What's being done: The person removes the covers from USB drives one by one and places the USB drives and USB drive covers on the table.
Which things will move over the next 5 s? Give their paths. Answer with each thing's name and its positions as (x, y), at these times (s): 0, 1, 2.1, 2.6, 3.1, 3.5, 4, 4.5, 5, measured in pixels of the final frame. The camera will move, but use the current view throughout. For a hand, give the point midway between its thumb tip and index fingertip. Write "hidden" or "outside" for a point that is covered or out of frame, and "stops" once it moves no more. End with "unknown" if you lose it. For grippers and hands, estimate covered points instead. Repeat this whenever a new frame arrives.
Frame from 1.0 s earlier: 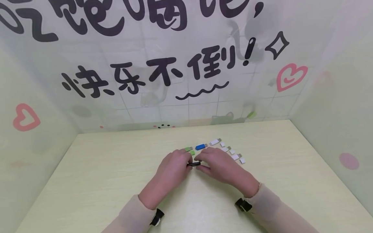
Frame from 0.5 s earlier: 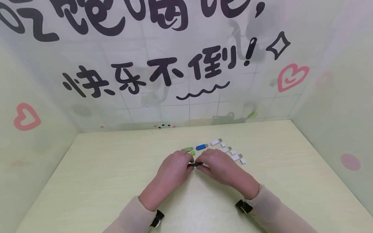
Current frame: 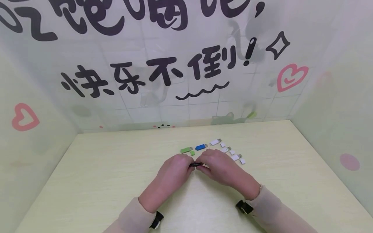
black USB drive: (193, 165) (193, 166) (193, 165) (193, 164) (191, 161) (190, 159) (190, 156) (190, 157) (191, 159)
black USB drive cover: (200, 164) (200, 165) (201, 165) (201, 163) (203, 161) (205, 159) (212, 158) (216, 162) (217, 165)
left hand: (188, 168) (189, 169) (190, 168) (190, 166) (187, 163) (185, 161) stops
right hand: (191, 167) (192, 168) (193, 168) (194, 166) (195, 164) (198, 162) (204, 163) (209, 166) (210, 168)

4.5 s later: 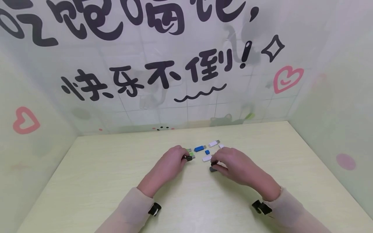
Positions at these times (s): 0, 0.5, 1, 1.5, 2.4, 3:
black USB drive cover: (214, 163) (215, 165) (213, 167) (211, 168) (205, 166) (199, 165)
right hand: (207, 167) (208, 168) (208, 170) (206, 171) (199, 169) (194, 167)

